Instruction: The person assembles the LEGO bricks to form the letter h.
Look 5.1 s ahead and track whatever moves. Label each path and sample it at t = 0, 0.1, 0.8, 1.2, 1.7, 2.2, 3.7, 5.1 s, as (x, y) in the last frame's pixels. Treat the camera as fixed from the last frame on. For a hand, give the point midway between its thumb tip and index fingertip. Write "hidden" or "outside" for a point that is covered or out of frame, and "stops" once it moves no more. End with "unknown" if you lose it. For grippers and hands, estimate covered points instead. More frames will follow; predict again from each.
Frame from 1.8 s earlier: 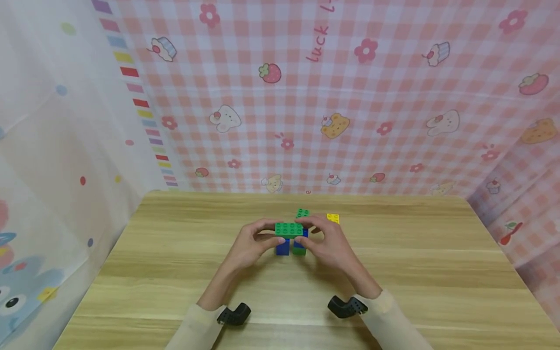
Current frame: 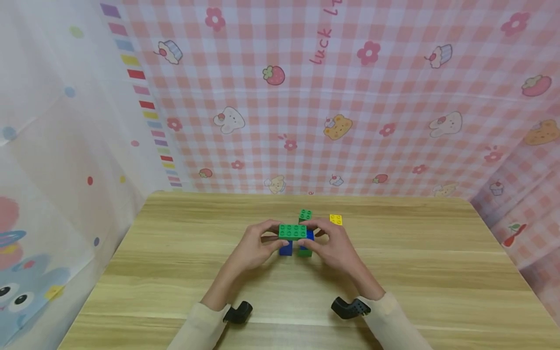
right hand: (297, 230) (296, 230) (297, 230) (297, 231) (298, 231) (298, 232) (317, 224) (327, 220)

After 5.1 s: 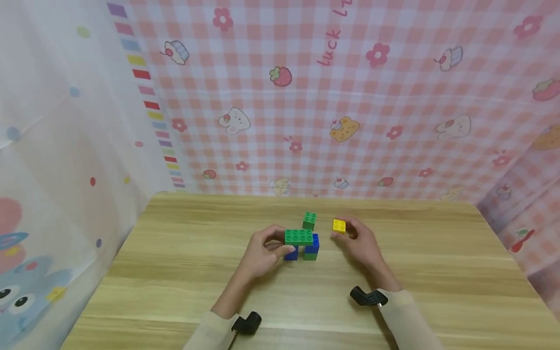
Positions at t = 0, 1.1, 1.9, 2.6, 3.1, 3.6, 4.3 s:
yellow square brick: (339, 227) (337, 227) (326, 222) (305, 226) (295, 226) (292, 228) (291, 230)
right hand: (332, 223) (329, 225) (318, 219) (298, 222) (288, 223) (286, 226) (285, 227)

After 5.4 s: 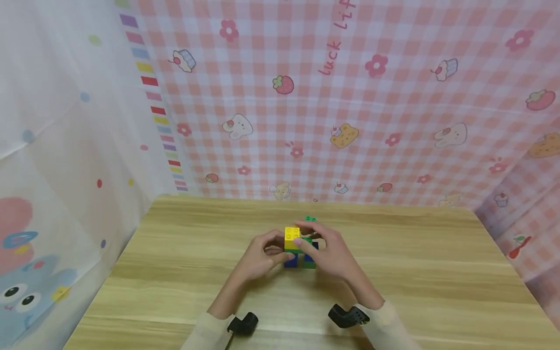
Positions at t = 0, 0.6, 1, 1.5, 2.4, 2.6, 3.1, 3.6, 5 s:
right hand: (292, 229) (312, 218) (316, 216) (314, 218) (305, 221) (306, 222) (305, 224) (308, 224) (312, 221)

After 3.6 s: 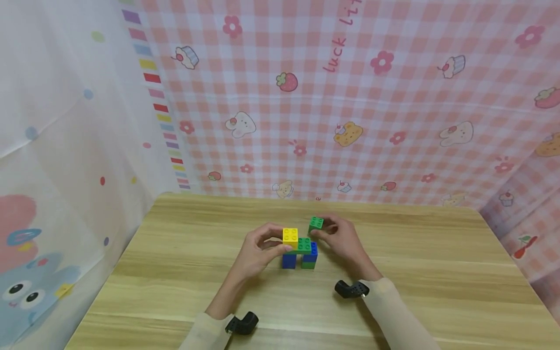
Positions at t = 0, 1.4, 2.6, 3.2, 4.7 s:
long green 2x4 brick: (300, 247) (311, 248) (319, 251) (318, 253) (314, 254)
yellow square brick: (291, 237) (301, 238) (307, 240) (306, 244) (306, 247)
stack of two blue bricks: (290, 261) (299, 261) (305, 264) stops
blue and green brick stack: (310, 259) (319, 259) (326, 262) stops
left hand: (289, 236) (299, 236) (305, 238) stops

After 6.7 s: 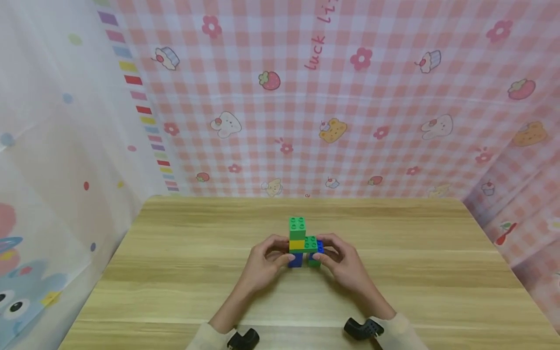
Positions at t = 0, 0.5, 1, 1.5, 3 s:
yellow square brick: (297, 244) (297, 242) (296, 232) stops
green square brick: (297, 227) (297, 224) (296, 213) (293, 215) (294, 223)

